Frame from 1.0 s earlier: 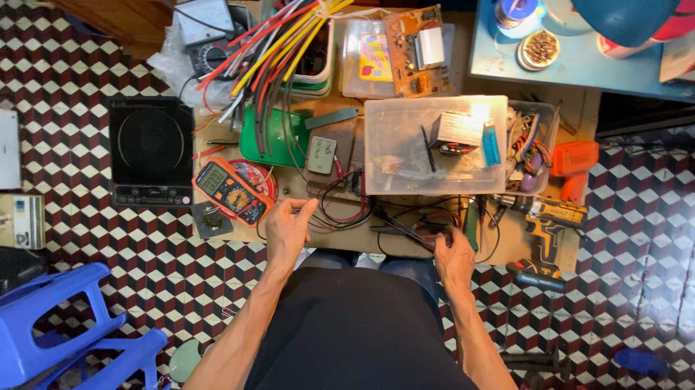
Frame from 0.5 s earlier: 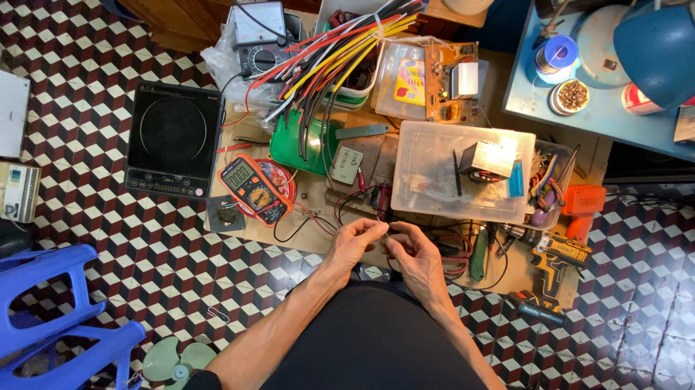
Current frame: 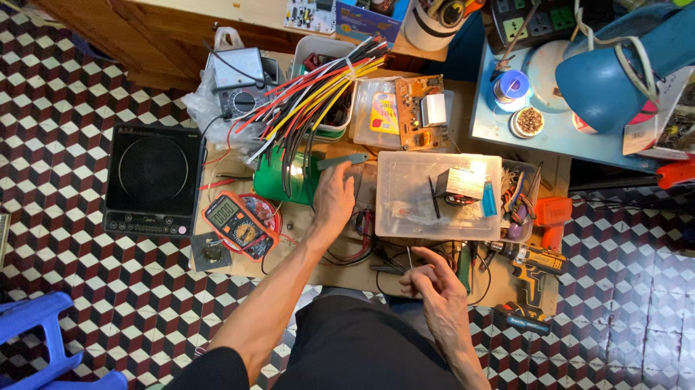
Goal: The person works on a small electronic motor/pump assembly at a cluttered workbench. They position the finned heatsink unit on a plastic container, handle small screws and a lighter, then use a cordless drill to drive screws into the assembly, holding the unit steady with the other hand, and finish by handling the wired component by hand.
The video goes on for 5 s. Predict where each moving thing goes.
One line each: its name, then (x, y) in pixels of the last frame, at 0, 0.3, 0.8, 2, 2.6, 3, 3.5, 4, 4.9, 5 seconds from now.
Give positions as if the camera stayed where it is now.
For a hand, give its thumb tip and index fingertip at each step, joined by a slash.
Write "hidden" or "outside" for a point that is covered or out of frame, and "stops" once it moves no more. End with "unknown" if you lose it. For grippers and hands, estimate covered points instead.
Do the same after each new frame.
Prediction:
teal utility knife: (343, 160) (352, 159) (374, 173) (499, 233) (491, 236) (489, 234) (495, 232) (498, 235) (519, 235) (519, 235)
short thin wire piece: (409, 258) (421, 282) (496, 242) (539, 220) (513, 224) (511, 224) (511, 221) (510, 225) (519, 221) (517, 220)
left hand: (356, 173)/(350, 156) (355, 163)/(352, 151) (373, 191)/(370, 176) (507, 251)/(508, 228) (506, 249)/(505, 227) (501, 248)/(502, 224) (507, 244)/(508, 219) (505, 250)/(510, 227) (513, 249)/(515, 224) (510, 250)/(514, 226)
right hand: (417, 272)/(415, 250) (446, 305)/(444, 288) (505, 252)/(504, 240) (546, 228)/(555, 213) (519, 229)/(524, 228) (520, 230)/(514, 225) (523, 222)/(514, 227) (519, 225)/(513, 233) (579, 189)/(548, 190) (569, 188)/(544, 190)

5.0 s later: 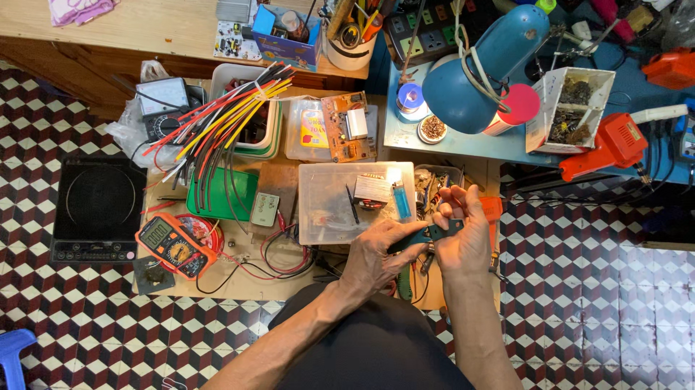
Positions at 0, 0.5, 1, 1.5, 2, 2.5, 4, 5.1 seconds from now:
teal utility knife: (428, 234) (424, 236) (418, 234) (402, 237) (288, 180) (292, 187) (273, 179) (273, 179)
short thin wire piece: (437, 221) (433, 221) (427, 222) hidden hidden hidden (406, 245) (402, 232)
left hand: (421, 248)/(422, 225) (419, 250)/(422, 226) (415, 248)/(415, 225) (410, 248)/(405, 221) (296, 184)/(290, 166) (289, 186)/(291, 167) (319, 241)/(297, 214) (323, 251)/(297, 223)
right hand: (476, 187)/(458, 191) (463, 192)/(452, 195) (447, 200)/(442, 194) (419, 201)/(412, 185) (494, 269)/(492, 254) (453, 319)/(453, 313) (416, 276)/(412, 277) (387, 258)/(376, 242)

